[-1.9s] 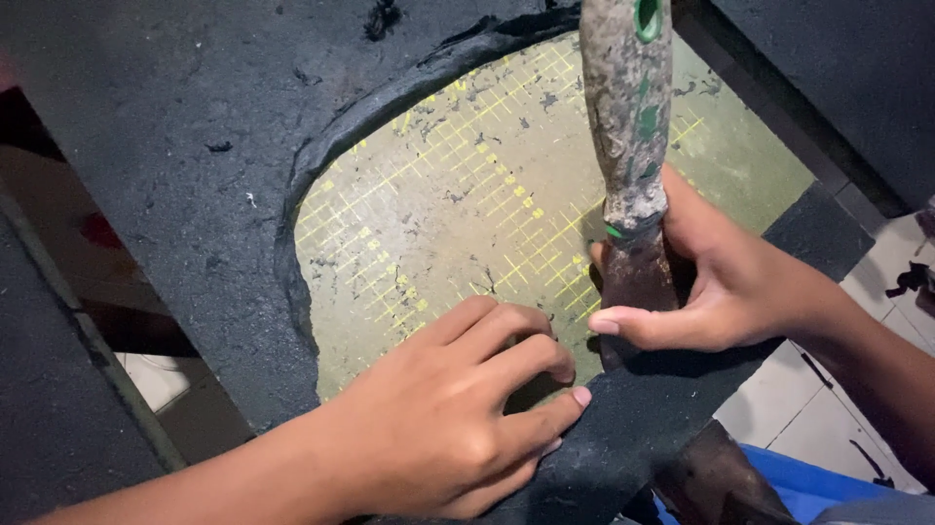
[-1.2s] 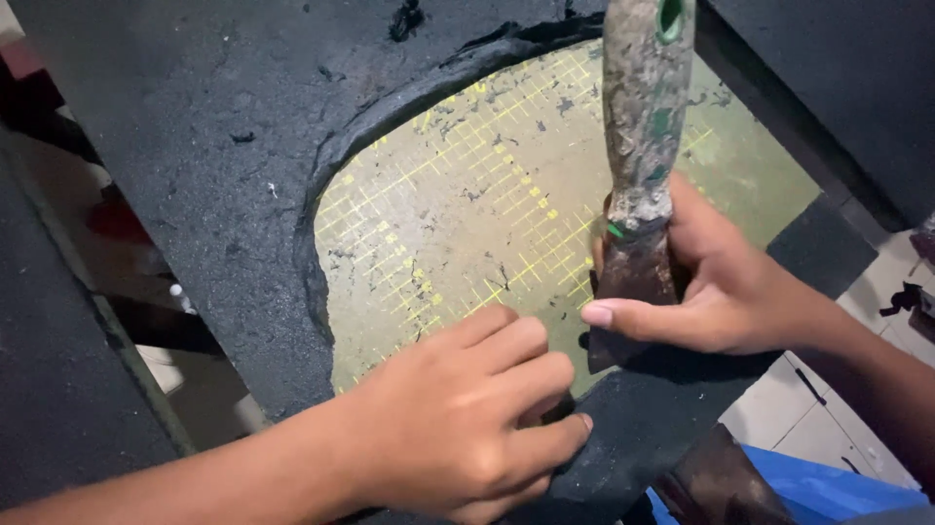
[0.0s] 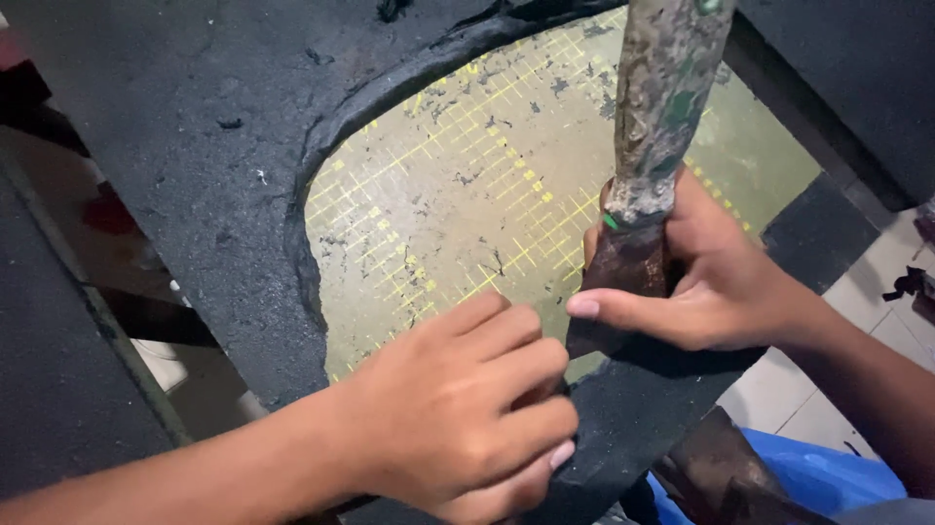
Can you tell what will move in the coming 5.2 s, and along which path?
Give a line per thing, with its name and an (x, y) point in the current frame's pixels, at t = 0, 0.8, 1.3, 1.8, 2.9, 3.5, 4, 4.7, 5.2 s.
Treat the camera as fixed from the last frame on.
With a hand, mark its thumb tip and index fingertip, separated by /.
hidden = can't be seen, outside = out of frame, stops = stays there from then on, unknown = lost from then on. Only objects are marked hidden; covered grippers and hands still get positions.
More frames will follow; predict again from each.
putty knife with worn green handle: (646, 172) (607, 201) (600, 213) (564, 229) (523, 244) (534, 221) (522, 244) (534, 235) (533, 242)
left hand: (575, 442)/(528, 417) (525, 377)/(529, 345) (519, 373)/(531, 335) (550, 338)/(489, 365) (514, 373)/(439, 379) (526, 345)/(481, 368) (516, 377)/(441, 379) (527, 359)/(481, 378) (529, 365)/(484, 380)
right hand: (574, 304)/(602, 277) (574, 347)/(589, 283) (561, 359)/(561, 287) (561, 360)/(532, 265) (516, 404)/(478, 277) (515, 373)/(474, 246) (515, 397)/(471, 273) (527, 378)/(474, 254) (534, 393)/(481, 277)

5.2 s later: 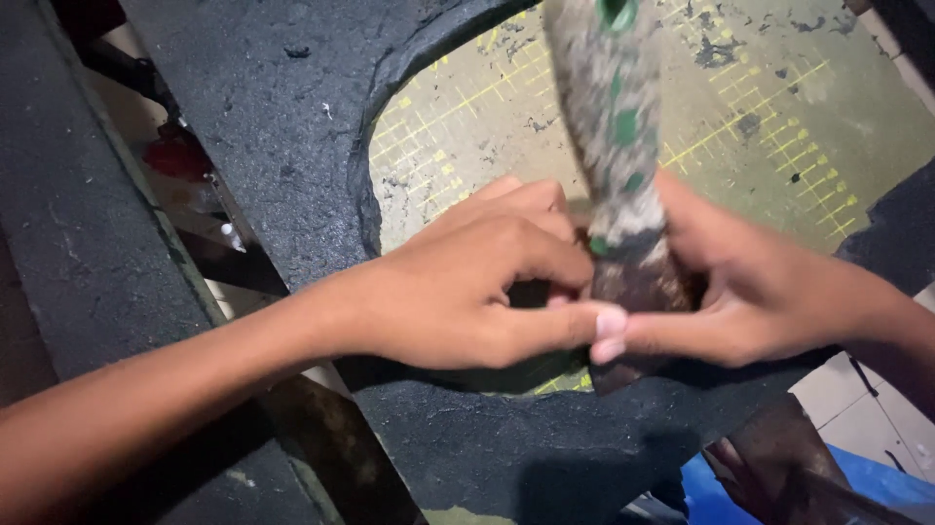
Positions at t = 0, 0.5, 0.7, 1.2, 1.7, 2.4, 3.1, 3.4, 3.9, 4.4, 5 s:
putty knife with worn green handle: (625, 190) (674, 161) (670, 183) (632, 197) (643, 174) (633, 203) (714, 139) (682, 165) (670, 193) (679, 172) (661, 163)
left hand: (617, 317)/(552, 334) (625, 300)/(591, 324) (623, 307)/(585, 326) (617, 334)/(561, 326) (628, 301)/(594, 334) (618, 338)/(568, 345) (642, 274)/(629, 289) (641, 290)/(613, 304) (644, 315)/(616, 329) (648, 296)/(629, 328) (651, 285)/(602, 317)
right hand: (605, 352)/(560, 225) (620, 328)/(610, 242) (621, 333)/(616, 242) (619, 341)/(576, 244) (614, 333)/(582, 204) (616, 343)/(570, 246) (655, 315)/(644, 187) (643, 317)/(624, 231) (647, 341)/(604, 256) (650, 323)/(627, 278) (638, 319)/(605, 228)

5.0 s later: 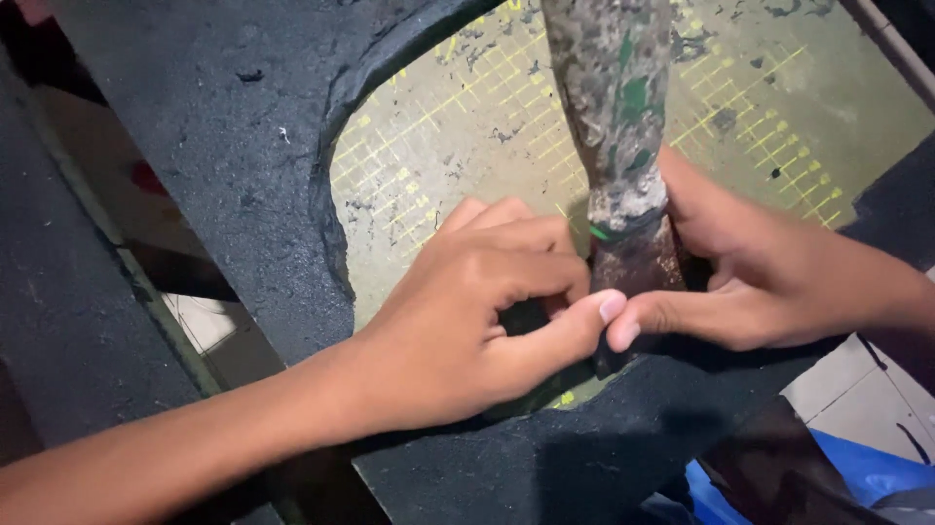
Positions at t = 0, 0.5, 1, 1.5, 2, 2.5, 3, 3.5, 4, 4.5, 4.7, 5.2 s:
putty knife with worn green handle: (625, 174) (617, 208) (698, 159) (667, 186) (833, 37) (727, 141) (702, 153) (835, 58) (757, 114) (727, 115) (759, 116) (839, 75)
left hand: (617, 307)/(573, 338) (622, 337)/(584, 360) (631, 368)/(634, 313) (584, 404)/(616, 330) (604, 414)/(615, 327) (613, 414)/(633, 380) (608, 410)/(632, 377) (618, 414)/(636, 382) stops
right hand: (613, 334)/(575, 241) (616, 359)/(572, 266) (649, 312)/(637, 245) (651, 329)/(618, 275) (714, 240)/(730, 174) (673, 296)/(656, 197) (667, 310)/(645, 231) (719, 236)/(745, 166) (698, 270)/(699, 193) (690, 282)/(663, 173) (704, 284)/(699, 205) (739, 244)/(771, 156)

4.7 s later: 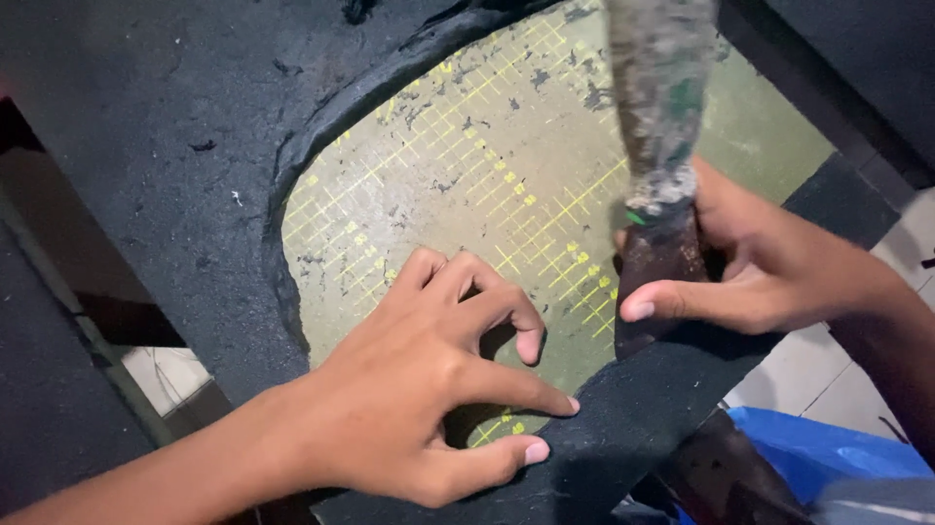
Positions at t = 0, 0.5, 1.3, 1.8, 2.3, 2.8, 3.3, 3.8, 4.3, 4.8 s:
putty knife with worn green handle: (662, 162) (723, 124) (694, 138) (688, 145) (638, 157) (764, 43) (671, 150) (640, 157) (690, 100) (653, 160)
left hand: (545, 451)/(572, 414) (548, 448)/(575, 414) (543, 442)/(571, 410) (542, 451)/(571, 416) (540, 454)/(571, 414) (543, 458)/(570, 422) (545, 453)/(573, 414) (541, 452)/(571, 413) (541, 454)/(570, 416) (539, 469)/(567, 426)
right hand: (634, 313)/(622, 241) (663, 273)/(679, 194) (668, 285)/(649, 211) (642, 295)/(634, 204) (630, 307)/(602, 234) (697, 206)/(704, 187) (653, 258)/(622, 182) (637, 271)/(588, 197) (661, 219)/(643, 166) (622, 277)/(615, 229)

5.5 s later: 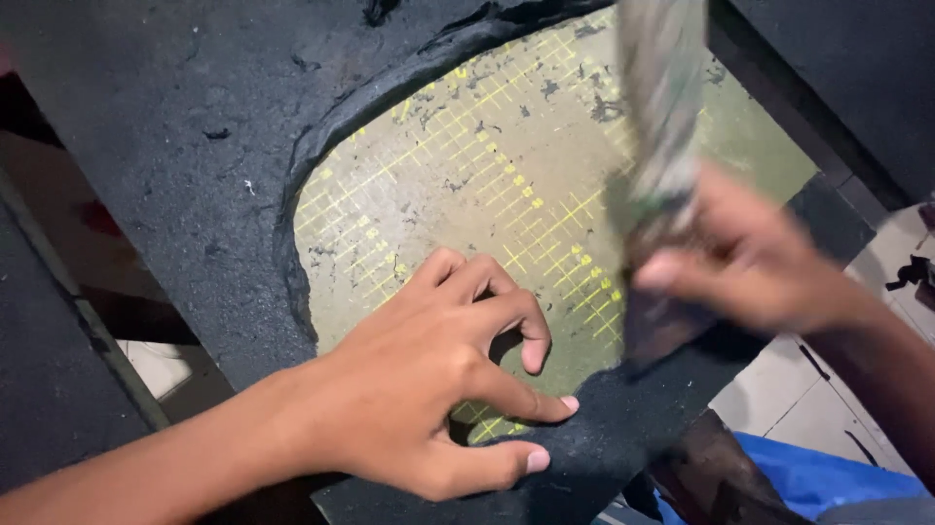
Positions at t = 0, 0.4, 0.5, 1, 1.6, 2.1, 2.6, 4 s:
putty knife with worn green handle: (663, 157) (658, 165) (646, 176) (613, 194) (624, 196) (607, 220) (653, 158) (526, 228)
left hand: (544, 457)/(565, 419) (545, 456)/(568, 419) (543, 452)/(567, 419) (541, 445)/(567, 414) (549, 458)/(543, 440) (550, 373)/(482, 395) (550, 374)/(483, 398) (494, 348)/(478, 328)
right hand: (653, 255)/(638, 205) (613, 290)/(606, 204) (606, 292)/(599, 207) (597, 322)/(592, 271) (592, 310)/(578, 240) (592, 343)/(555, 258) (611, 284)/(609, 212) (538, 387)/(539, 337)

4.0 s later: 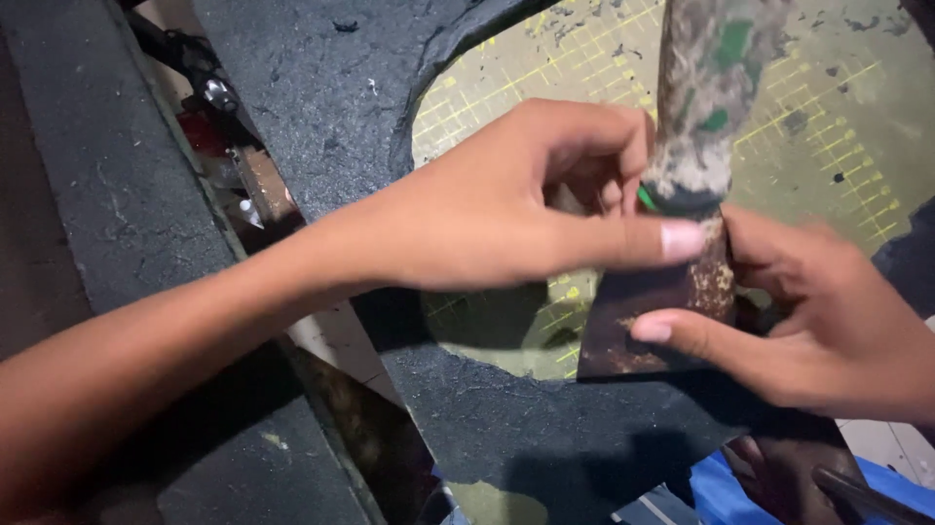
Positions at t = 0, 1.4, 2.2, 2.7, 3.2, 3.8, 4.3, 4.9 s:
putty knife with worn green handle: (695, 147) (700, 167) (704, 143) (671, 189) (689, 173) (678, 199) (702, 173) (684, 205)
left hand: (691, 247)/(639, 240) (645, 313)/(568, 319) (656, 308)/(576, 321) (646, 345)/(542, 323) (666, 324)/(598, 341) (644, 334)/(551, 343) (675, 305)/(598, 342) (654, 338)/(565, 352)
right hand: (646, 332)/(655, 282) (662, 339)/(652, 290) (664, 324)/(636, 257) (663, 345)/(697, 320) (676, 333)/(657, 280) (677, 349)/(713, 322) (696, 330)/(662, 284) (676, 345)/(683, 333)

